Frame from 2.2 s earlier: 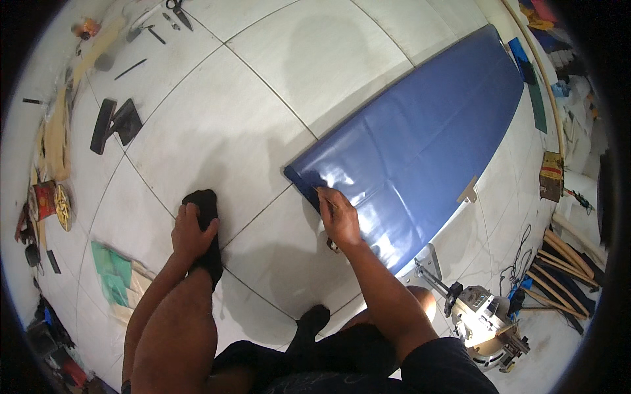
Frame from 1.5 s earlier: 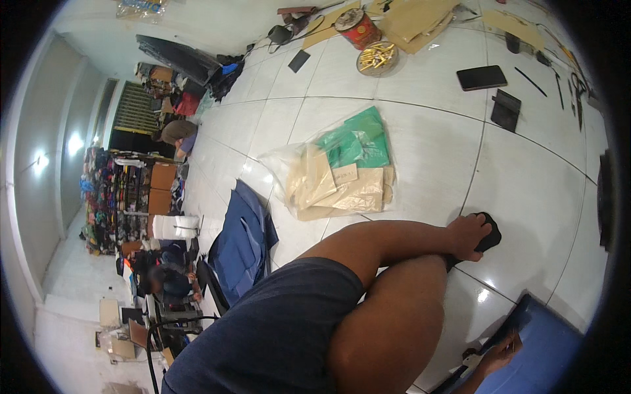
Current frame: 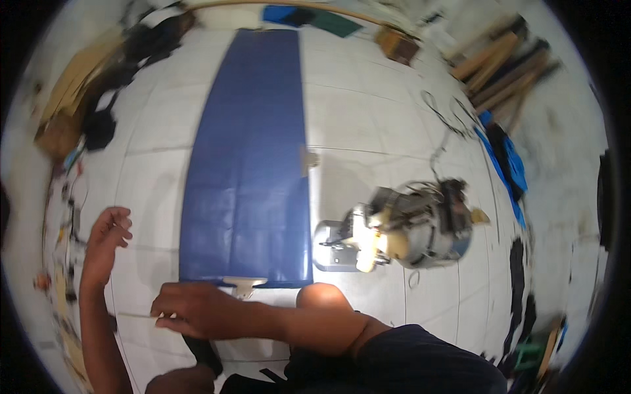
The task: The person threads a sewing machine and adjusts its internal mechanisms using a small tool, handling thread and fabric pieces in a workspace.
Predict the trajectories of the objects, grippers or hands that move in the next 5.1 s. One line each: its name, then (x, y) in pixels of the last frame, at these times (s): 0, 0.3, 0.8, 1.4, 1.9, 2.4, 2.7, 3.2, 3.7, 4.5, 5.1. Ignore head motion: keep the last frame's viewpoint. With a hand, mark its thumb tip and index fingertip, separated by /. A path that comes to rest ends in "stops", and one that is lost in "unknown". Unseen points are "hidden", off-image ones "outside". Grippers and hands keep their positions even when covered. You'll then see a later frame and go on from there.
thin yellowish stick: (138, 315) (234, 308) (381, 306) (371, 252) (367, 240) (364, 229) (362, 230) (354, 234) (346, 224) hidden hidden
lit tube bulb on a flexible neck: (367, 248) (367, 248) (367, 248) (354, 252) (355, 252) (353, 247) (350, 244) (352, 236) (345, 218) (320, 177) (316, 166)
left hand: (125, 220)/(129, 215) (288, 119)/(291, 116) (348, 230)/(346, 219) (360, 244)/(362, 220) (363, 243)/(367, 222) (366, 228)/(366, 215) (367, 223)/(364, 214) (364, 214)/(362, 209) (363, 197)/(356, 194) (348, 160)/(339, 164) (339, 154)/(332, 156)
right hand: (164, 321)/(161, 311) (261, 334)/(259, 324) (378, 332)/(383, 321) (367, 279)/(376, 268) (364, 257)/(368, 249) (359, 247)/(366, 239) (355, 246)/(363, 236) (347, 249)/(363, 231) (332, 239)/(357, 213) (314, 242)/(325, 222) (424, 303)/(425, 290)

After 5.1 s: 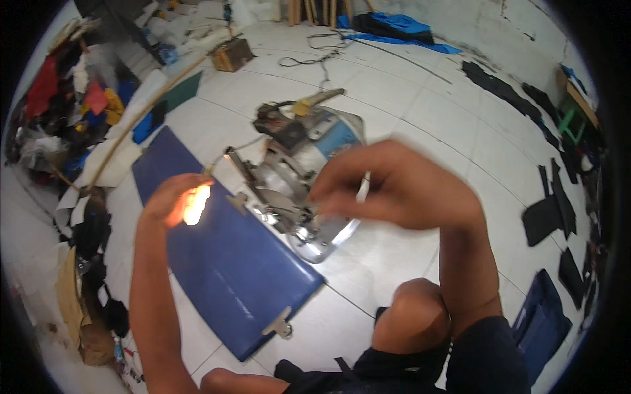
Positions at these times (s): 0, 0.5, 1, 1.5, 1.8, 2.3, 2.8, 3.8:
thin yellowish stick: hidden hidden hidden hidden hidden (203, 156) (200, 154) (182, 159)
lit tube bulb on a flexible neck: (197, 203) (183, 196) (192, 192) (192, 191) (190, 186) (196, 186) (195, 190) (192, 188)
left hand: (203, 180)/(208, 185) (191, 173)/(195, 178) (209, 166)/(213, 174) (212, 166)/(206, 173) (204, 162)/(205, 171) (201, 159)/(210, 168) (208, 161)/(210, 170) (193, 161)/(202, 161)
right hand: (332, 208)/(325, 195) (400, 210)/(402, 207) (383, 222)/(383, 219) (402, 250)/(403, 246) (401, 258)/(402, 255) (395, 261)/(397, 257) (394, 262)/(395, 256) (193, 140)/(196, 137)

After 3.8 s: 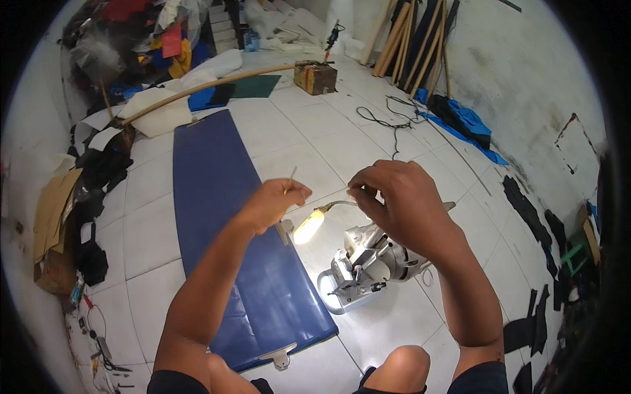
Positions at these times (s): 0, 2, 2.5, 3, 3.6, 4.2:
thin yellowish stick: (290, 181) hidden (283, 291) (281, 301) (268, 193) (299, 213)
lit tube bulb on a flexible neck: (310, 226) (310, 226) (310, 226) (310, 226) (310, 226) (297, 225)
right hand: (363, 198)/(364, 196) (291, 270)/(301, 264) (296, 299)/(297, 288) (297, 302)/(293, 302) (316, 269)/(312, 259) (315, 236)/(310, 228)

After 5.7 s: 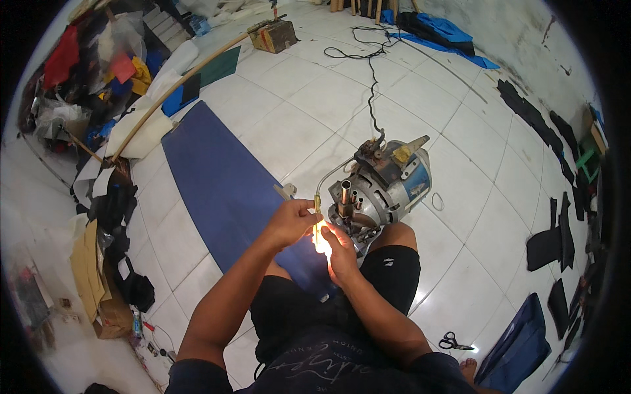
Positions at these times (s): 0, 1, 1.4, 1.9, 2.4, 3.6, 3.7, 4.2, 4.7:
lit tube bulb on a flexible neck: (320, 234) (320, 231) (314, 229) (310, 224) (308, 225) (303, 222) stops
left hand: (322, 216)/(319, 221) (318, 208)/(322, 208) (317, 204)/(321, 203) (307, 204)/(307, 204) (309, 201)/(313, 199) (312, 193)/(316, 197) stops
right hand: (325, 228)/(318, 223) (315, 233)/(322, 225) (314, 231)/(317, 222) (303, 229)/(311, 223) (302, 228)/(312, 222) (318, 203)/(312, 201) (316, 200)/(311, 198) (314, 194)/(309, 194) (315, 204)/(318, 203)

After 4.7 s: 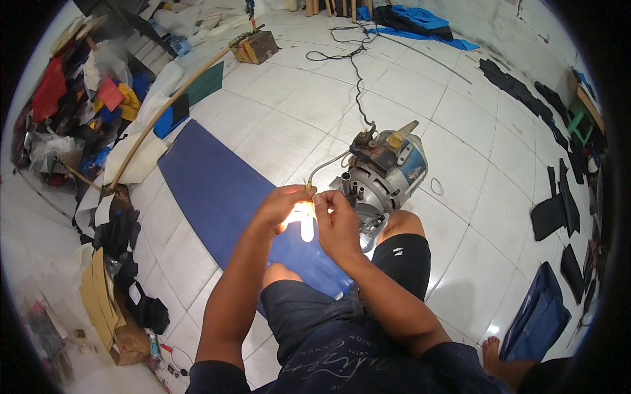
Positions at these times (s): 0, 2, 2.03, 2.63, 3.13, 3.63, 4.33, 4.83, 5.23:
thin yellowish stick: hidden (322, 194) (320, 193) (309, 215) hidden hidden (306, 204) (306, 204) (304, 198)
right hand: (318, 200)/(320, 199) (292, 160)/(294, 155) (285, 152)/(290, 148) (317, 200)/(314, 196) (311, 195)/(306, 197) (310, 187)/(304, 189) (309, 197)/(308, 191) (309, 195)/(309, 193) (305, 190)/(305, 195)

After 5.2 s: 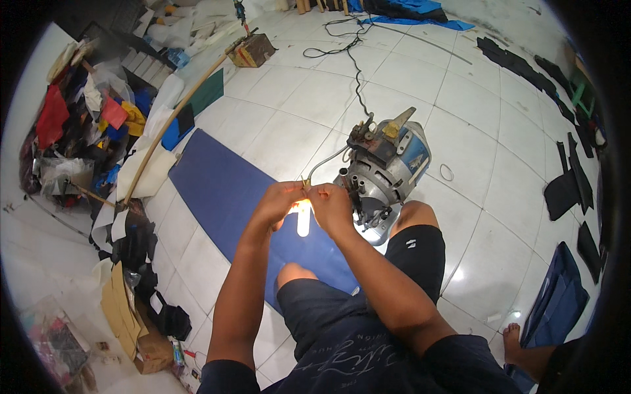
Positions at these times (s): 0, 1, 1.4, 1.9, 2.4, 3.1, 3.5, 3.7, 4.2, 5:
thin yellowish stick: (310, 197) (310, 195) (311, 199) (308, 197) (304, 191) (301, 190) (301, 188) (300, 189) (301, 194) (300, 188)
left hand: (311, 190)/(315, 191) (309, 191)/(306, 188) (307, 190)/(306, 189) (300, 186)/(304, 187) (299, 187)/(305, 187) (296, 184)/(302, 185) stops
right hand: (309, 189)/(311, 194) (313, 186)/(317, 185) (310, 190)/(311, 186) (309, 189)/(309, 180) (308, 187)/(309, 184) (305, 188)/(307, 184) (307, 186)/(308, 179) (306, 185)/(309, 177) (305, 182)/(308, 175) (307, 181)/(314, 177)

